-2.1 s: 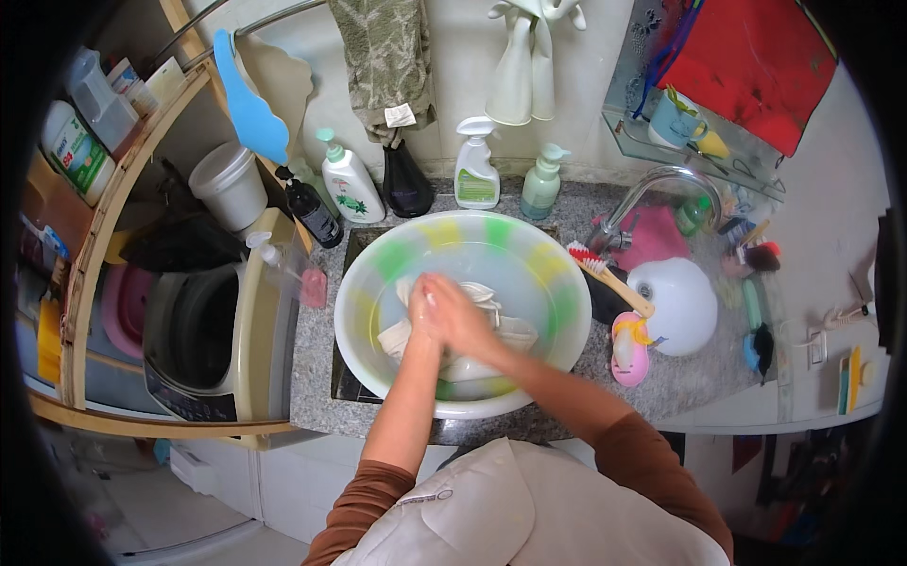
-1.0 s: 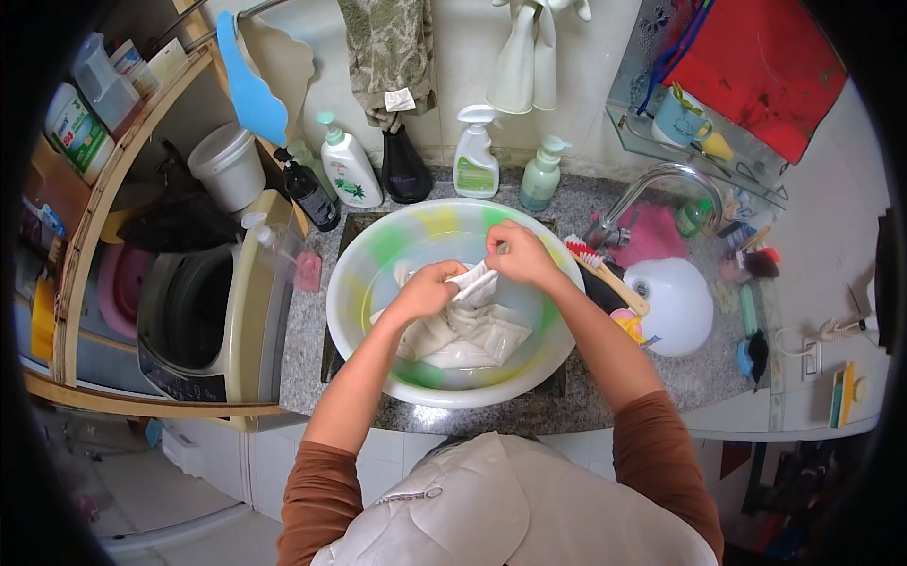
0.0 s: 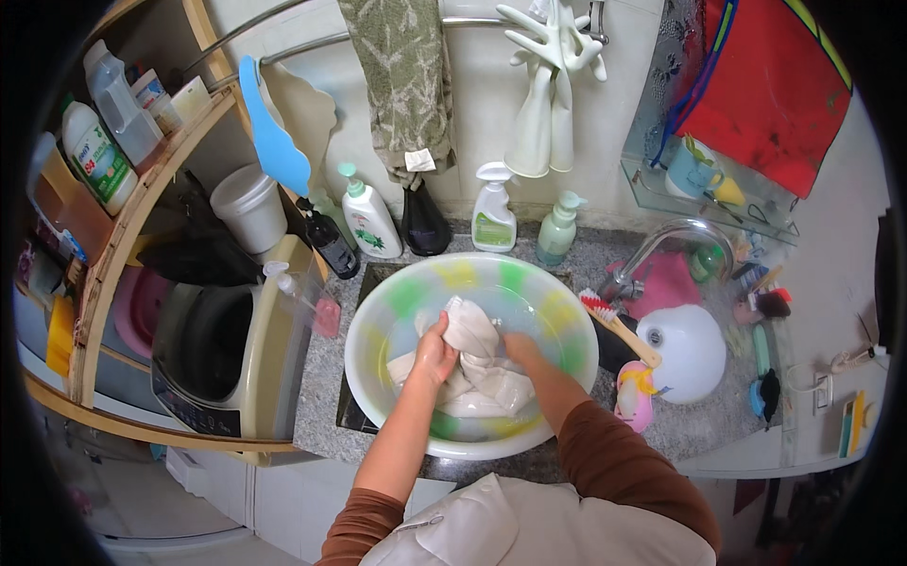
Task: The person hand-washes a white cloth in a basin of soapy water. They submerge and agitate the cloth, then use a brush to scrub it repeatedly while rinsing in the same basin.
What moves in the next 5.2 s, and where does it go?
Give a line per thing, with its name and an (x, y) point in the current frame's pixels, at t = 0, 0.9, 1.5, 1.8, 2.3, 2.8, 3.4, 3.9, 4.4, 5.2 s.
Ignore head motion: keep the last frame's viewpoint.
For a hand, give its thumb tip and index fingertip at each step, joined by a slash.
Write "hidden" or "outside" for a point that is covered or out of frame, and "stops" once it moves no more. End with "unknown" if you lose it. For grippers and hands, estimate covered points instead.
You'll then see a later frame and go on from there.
white cloth: (468, 361) (473, 360) (460, 343) (464, 346) (465, 369) (468, 361) (459, 356) (466, 366) (462, 359) (457, 360)
wooden scrub brush with red and white bristles: (621, 330) (597, 302) (458, 355) (455, 359) (474, 318) (522, 350) (456, 351) (472, 311) (510, 348) (515, 338)
left hand: (444, 312)/(460, 310) (438, 314)/(455, 310) (430, 320)/(446, 315) (432, 320)/(443, 313) (445, 318)/(453, 309) (429, 317)/(440, 310) (440, 321)/(444, 310) (450, 321)/(456, 310) (434, 318)/(438, 314) (419, 319)/(425, 312)
right hand: (508, 340)/(510, 340) (598, 332)/(604, 300) (461, 364)/(454, 331) (459, 370)/(457, 335) (476, 332)/(472, 295) (509, 343)/(507, 324) (459, 363)/(452, 335) (466, 321)/(467, 299) (501, 349)/(498, 325) (512, 339)/(505, 311)

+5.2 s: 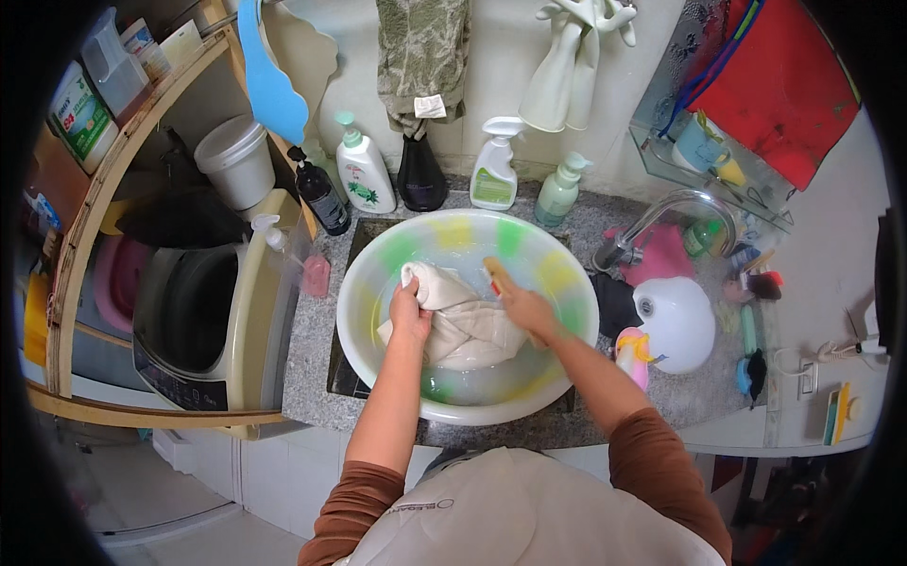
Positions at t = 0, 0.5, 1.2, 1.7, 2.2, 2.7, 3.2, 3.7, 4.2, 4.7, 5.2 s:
wooden scrub brush with red and white bristles: (513, 299) (457, 313) (511, 284) (471, 311) (464, 313) (472, 292) (502, 306) (460, 320) (520, 300) (467, 309) (489, 288)
left hand: (414, 276)/(420, 268) (420, 271)/(434, 267) (425, 276)/(433, 266) (441, 276)/(451, 269) (438, 274)/(456, 274) (440, 272)/(458, 275) (425, 271)/(439, 275) (426, 276)/(445, 277) (457, 285)/(458, 286) (431, 280)/(448, 282) (438, 271)/(451, 274)
right hand: (509, 300)/(502, 270) (463, 331)/(456, 296) (499, 285)/(496, 265) (477, 325)/(471, 289) (465, 334)/(461, 298) (461, 296)/(458, 263) (492, 309)/(488, 290) (454, 326)/(449, 295) (513, 301)/(512, 279) (457, 317)/(458, 286) (475, 283)/(474, 261)

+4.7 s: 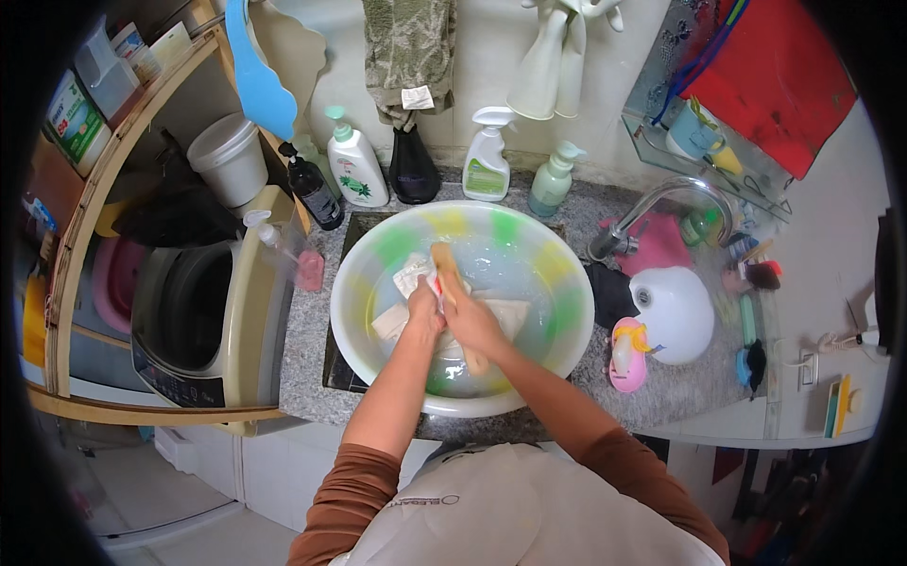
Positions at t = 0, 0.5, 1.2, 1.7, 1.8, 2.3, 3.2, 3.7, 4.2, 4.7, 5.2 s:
white cloth: (445, 311) (448, 311) (433, 307) (451, 315) (445, 314) (441, 313) (444, 297) (452, 301) (472, 294) (476, 294) (455, 304)
wooden scrub brush with red and white bristles: (458, 301) (480, 280) (452, 297) (509, 298) (513, 303) (507, 301) (502, 296) (471, 314) (462, 327) (454, 282) hidden
left hand: (423, 273)/(439, 275) (428, 265)/(442, 267) (427, 275)/(441, 273) (446, 284)/(451, 282) (407, 281)/(408, 277) (407, 286)/(397, 283) (414, 242)/(430, 246) (420, 248)/(445, 250) (424, 255)/(443, 256) (434, 262)/(453, 258) (410, 272)/(429, 267)
right hand: (448, 309)/(448, 278) (466, 275)/(465, 253) (446, 308)/(439, 280) (496, 297)/(494, 271) (500, 298)/(500, 273) (497, 299)/(498, 272) (491, 302)/(498, 266) (461, 318)/(474, 277) (452, 328)/(464, 290) (440, 273)/(452, 245) (456, 288)/(457, 273)

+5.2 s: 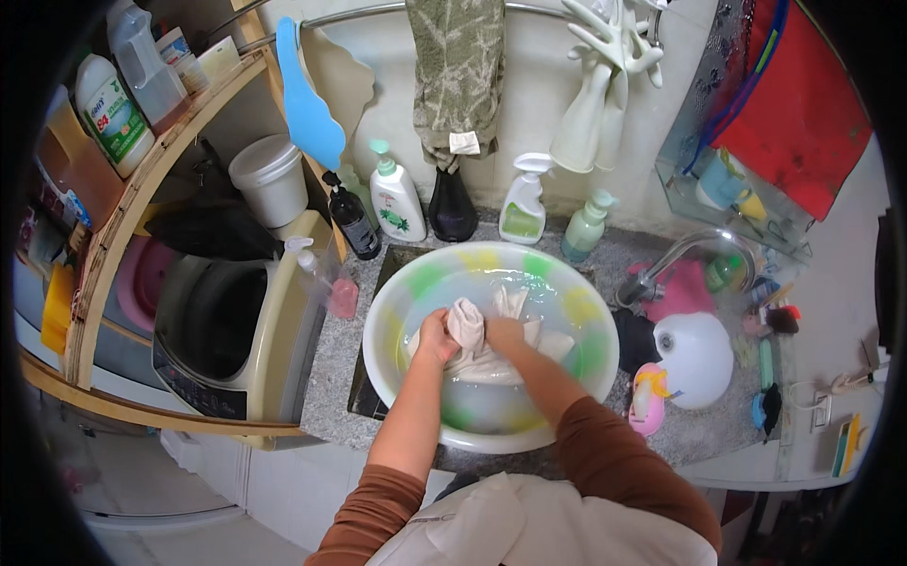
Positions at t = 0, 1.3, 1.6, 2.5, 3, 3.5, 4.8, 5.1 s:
wooden scrub brush with red and white bristles: hidden (496, 326) (479, 345) (480, 331) (481, 324) (495, 322) (499, 336) (494, 329)
left hand: (440, 308)/(459, 304) (427, 303)/(437, 310) (436, 304)/(457, 304) (455, 306)/(452, 303) (436, 293)/(455, 300) (435, 298)/(447, 298) (426, 296)/(448, 295) (439, 296)/(448, 295)
right hand: (483, 326)/(484, 311) (484, 328)/(484, 305) (473, 342)/(473, 310) (488, 325)/(486, 308) (465, 327)/(467, 301) (485, 321)/(481, 300) (489, 336)/(487, 310) (487, 326)/(481, 305)

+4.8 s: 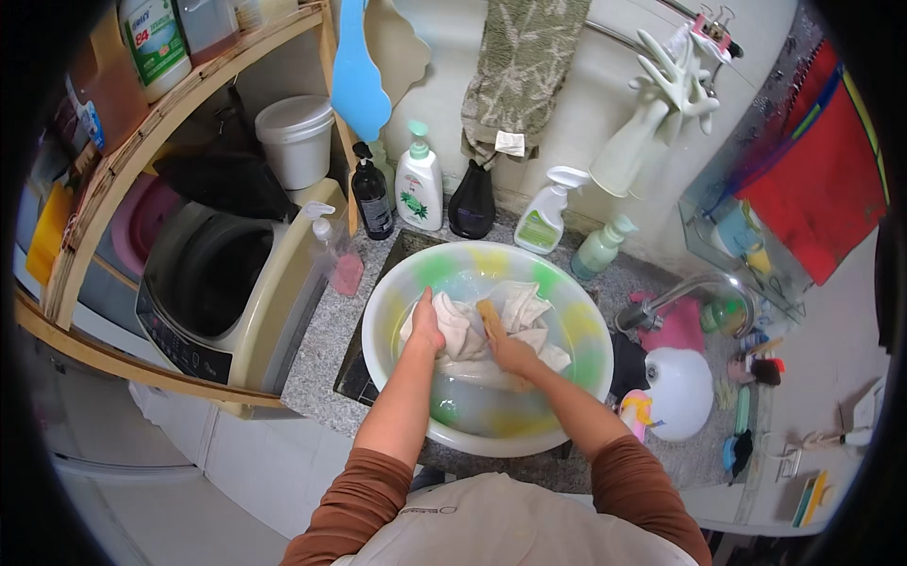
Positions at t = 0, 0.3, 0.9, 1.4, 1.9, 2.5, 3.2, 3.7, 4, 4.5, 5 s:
white cloth: (479, 334) (477, 330) (495, 325) (487, 327) (475, 333) (496, 330) (495, 334) (488, 337) (494, 337) (498, 349) (506, 336)
wooden scrub brush with red and white bristles: (500, 340) (497, 332) (485, 351) (484, 327) (495, 332) (493, 331) (628, 318) (634, 344) (642, 350) stops
left hand: (435, 286)/(457, 289) (448, 288)/(457, 289) (451, 288)/(467, 290) (459, 293)/(474, 297) (429, 294)/(442, 296) (461, 291)/(475, 294) (489, 315)/(491, 309) (429, 316)/(417, 301) (455, 340)/(452, 320) (475, 369)/(483, 345) (501, 340)/(507, 342)
right hand: (489, 338)/(491, 311) (489, 327)/(487, 305) (478, 343)/(481, 310) (476, 326)/(481, 300) (484, 337)/(483, 313) (477, 335)/(480, 307) (617, 342)/(612, 318) (636, 362)/(629, 353) (598, 343)/(594, 325) (506, 345)/(500, 342) (504, 371)/(506, 352)

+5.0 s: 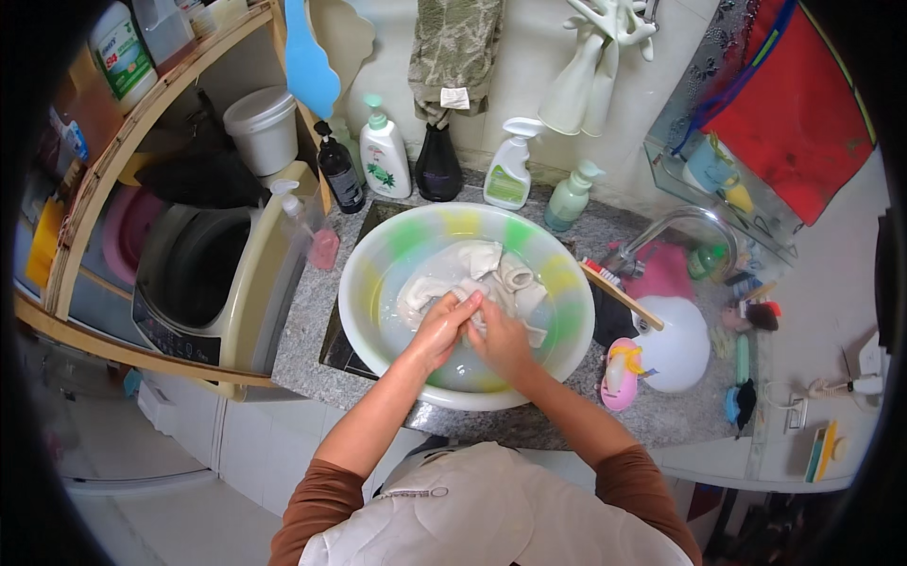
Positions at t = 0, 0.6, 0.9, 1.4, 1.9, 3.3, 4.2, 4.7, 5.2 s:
white cloth: (476, 289) (470, 310) (440, 281) (463, 296) (488, 317) (466, 322) (488, 311) (475, 296) (472, 299)
wooden scrub brush with red and white bristles: (621, 294) (621, 294) (621, 294) (621, 294) (621, 294) (621, 294) (619, 297) (491, 316) (486, 297)
pale bar of soap: (615, 372) hidden hidden hidden (617, 367) (497, 279) (580, 337) (623, 369) (623, 369)
left hand: (469, 292)/(478, 295) (454, 299)/(466, 286) (401, 251)/(410, 232) (419, 253)/(438, 244) (488, 305)/(507, 280) (499, 305)/(517, 304) (473, 280)/(494, 279) (463, 257)/(485, 253) (452, 266)/(479, 263)
right hand: (478, 325)/(477, 304) (463, 314)/(447, 300) (484, 264)/(482, 253) (488, 274)/(487, 265) (605, 374)/(629, 350) (497, 283)/(501, 276) (615, 295)/(615, 279) (497, 324)/(500, 289) (479, 309)/(480, 278)

